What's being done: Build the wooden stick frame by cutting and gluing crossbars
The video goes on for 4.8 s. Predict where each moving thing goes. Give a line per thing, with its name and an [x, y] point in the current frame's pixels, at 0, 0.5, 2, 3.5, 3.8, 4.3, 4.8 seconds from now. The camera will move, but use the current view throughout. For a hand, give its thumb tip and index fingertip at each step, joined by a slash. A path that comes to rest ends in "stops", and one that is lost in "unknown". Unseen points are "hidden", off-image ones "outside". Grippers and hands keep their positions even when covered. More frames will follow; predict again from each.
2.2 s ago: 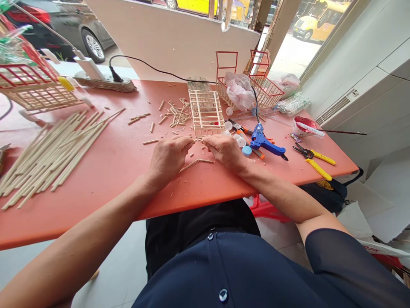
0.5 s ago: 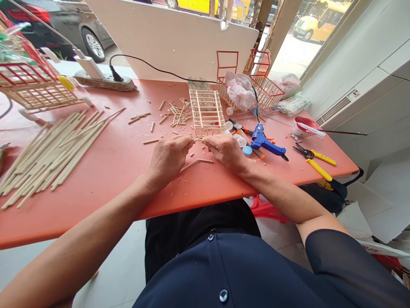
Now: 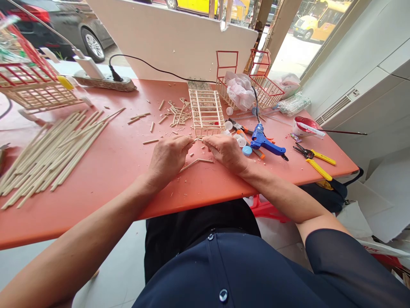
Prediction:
left hand: [191, 143]/[194, 148] [190, 143]/[194, 147] [190, 144]/[193, 147] [193, 142]/[194, 142] [192, 141]/[193, 143] [191, 141]/[192, 146] [190, 138]/[193, 139]

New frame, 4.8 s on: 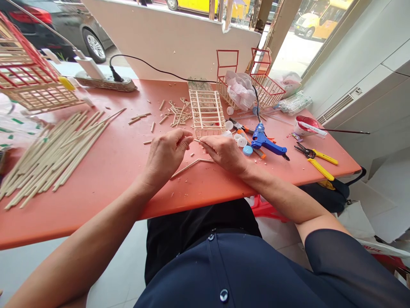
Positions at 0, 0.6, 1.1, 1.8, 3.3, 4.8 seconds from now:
left hand: [191, 138]/[193, 139] [192, 143]/[191, 151] [193, 141]/[191, 151] [200, 144]/[188, 155] [192, 142]/[193, 147] [191, 143]/[190, 150]

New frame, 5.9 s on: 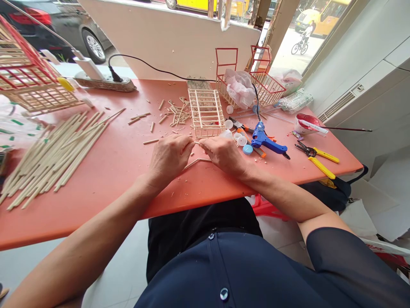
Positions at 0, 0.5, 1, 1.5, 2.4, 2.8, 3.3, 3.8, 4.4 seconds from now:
bent wooden stick: [195, 142] [196, 143] [196, 142] [196, 141] [196, 141] [196, 142] [195, 143] [194, 145] [192, 150]
left hand: [192, 143]/[191, 150] [192, 144]/[191, 152] [192, 143]/[191, 150] [192, 142]/[192, 146] [192, 143]/[190, 152] [192, 142]/[190, 152] [197, 143]/[192, 153] [197, 147]/[188, 154] [193, 155]/[186, 160]
right hand: [204, 145]/[203, 153] [205, 146]/[203, 154] [203, 146]/[203, 153] [202, 144]/[202, 150] [202, 145]/[202, 152] [201, 144]/[200, 149] [200, 145]/[196, 147] [197, 145]/[198, 153] [196, 150]/[194, 155]

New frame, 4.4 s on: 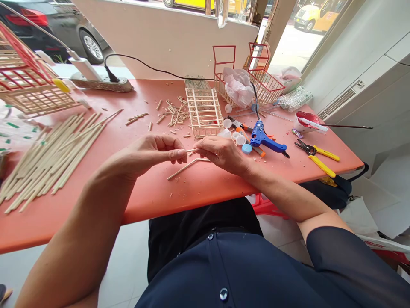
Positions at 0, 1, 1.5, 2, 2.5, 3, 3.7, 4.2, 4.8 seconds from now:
bent wooden stick: [190, 151] [193, 141] [193, 140] [193, 139] [193, 141] [199, 155] [199, 157] stops
left hand: [191, 156]/[184, 161] [188, 138]/[188, 145] [188, 138]/[188, 144] [188, 137]/[187, 147] [187, 140]/[187, 148] [196, 156]/[196, 162] [192, 158]/[192, 163] [195, 159]/[190, 163] [192, 158]/[188, 163]
right hand: [194, 151]/[193, 155] [196, 142]/[200, 152] [195, 141]/[199, 151] [197, 142]/[200, 153] [196, 142]/[202, 153] [207, 121]/[211, 143] [205, 159]/[208, 158] stops

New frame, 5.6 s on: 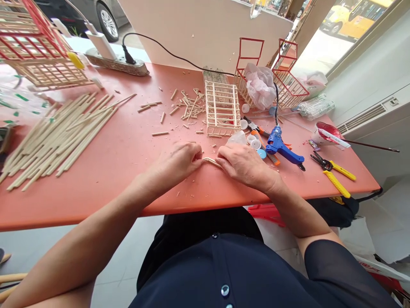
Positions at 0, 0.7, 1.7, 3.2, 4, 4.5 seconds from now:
bent wooden stick: [206, 157] [208, 151] [208, 145] [214, 146] [211, 140] [214, 142]
bent wooden stick: [206, 160] [208, 153] [210, 148] [218, 148] [219, 164] [219, 164]
left hand: [200, 160]/[195, 164] [199, 154]/[196, 158] [218, 146]/[214, 153] [229, 151]/[222, 157] [225, 145]/[216, 159] [228, 146]/[220, 158]
right hand: [215, 158]/[221, 161] [217, 154]/[217, 159] [210, 141]/[209, 142] [214, 135]/[215, 143] [213, 148]/[215, 155] [214, 139]/[212, 142]

